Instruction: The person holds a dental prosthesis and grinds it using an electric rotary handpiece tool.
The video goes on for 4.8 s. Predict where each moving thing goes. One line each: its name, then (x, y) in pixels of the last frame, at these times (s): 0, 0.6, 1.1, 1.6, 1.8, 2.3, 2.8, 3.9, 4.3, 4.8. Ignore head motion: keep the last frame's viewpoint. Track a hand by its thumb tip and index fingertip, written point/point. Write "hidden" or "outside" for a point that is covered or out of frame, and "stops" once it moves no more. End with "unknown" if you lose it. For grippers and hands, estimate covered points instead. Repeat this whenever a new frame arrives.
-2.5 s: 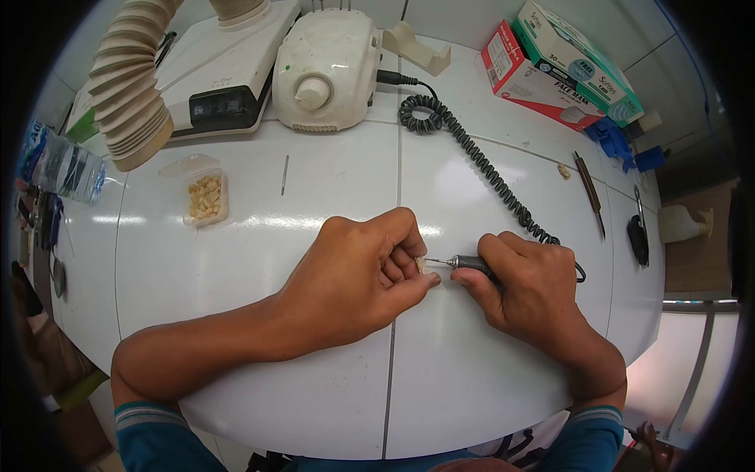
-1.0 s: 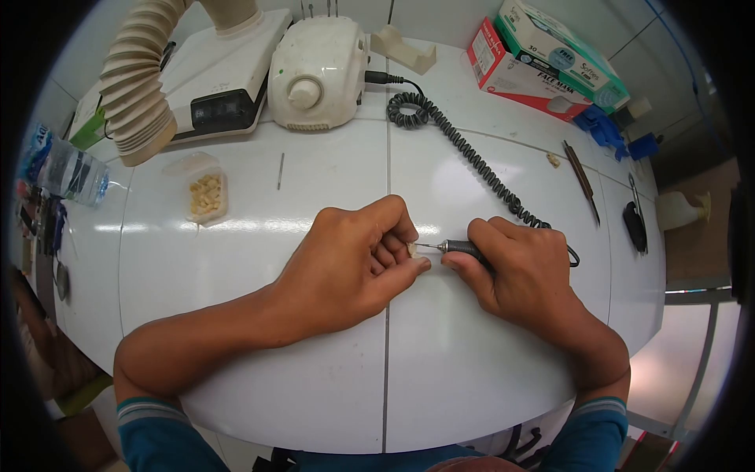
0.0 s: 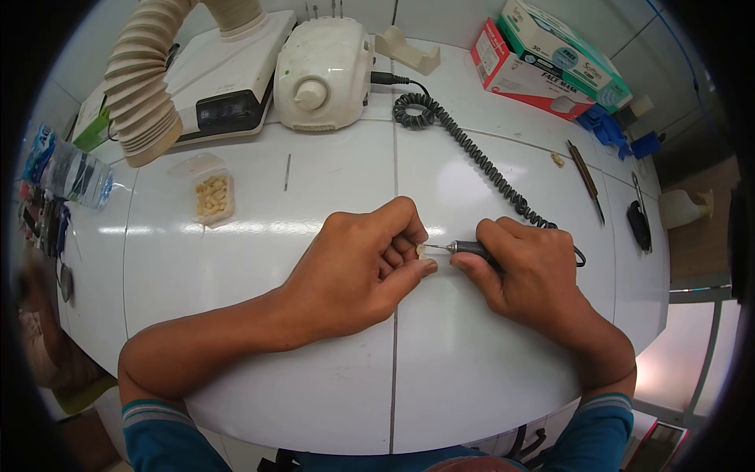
black corded rotary handpiece: (478, 249) (484, 251) (482, 251) (482, 252) (481, 252) (483, 251) (487, 246) (489, 232) (487, 241) (487, 241)
right hand: (453, 262)/(492, 255) (458, 263)/(496, 255) (456, 266)/(497, 257) (455, 266)/(497, 258) (455, 265)/(496, 258) (457, 266)/(498, 259) (462, 255)/(498, 255) (464, 232)/(496, 249) (461, 246)/(497, 252) (462, 246)/(498, 250)

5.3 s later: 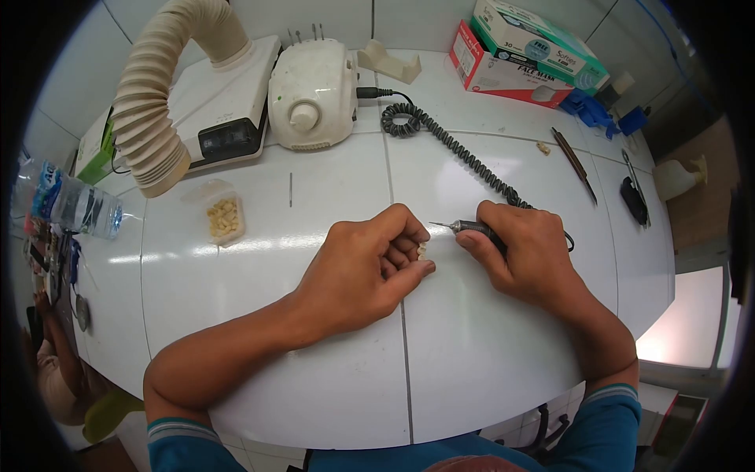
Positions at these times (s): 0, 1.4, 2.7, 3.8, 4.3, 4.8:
right hand: (457, 238)/(493, 240) (457, 240)/(492, 241) (452, 253)/(492, 246) unknown

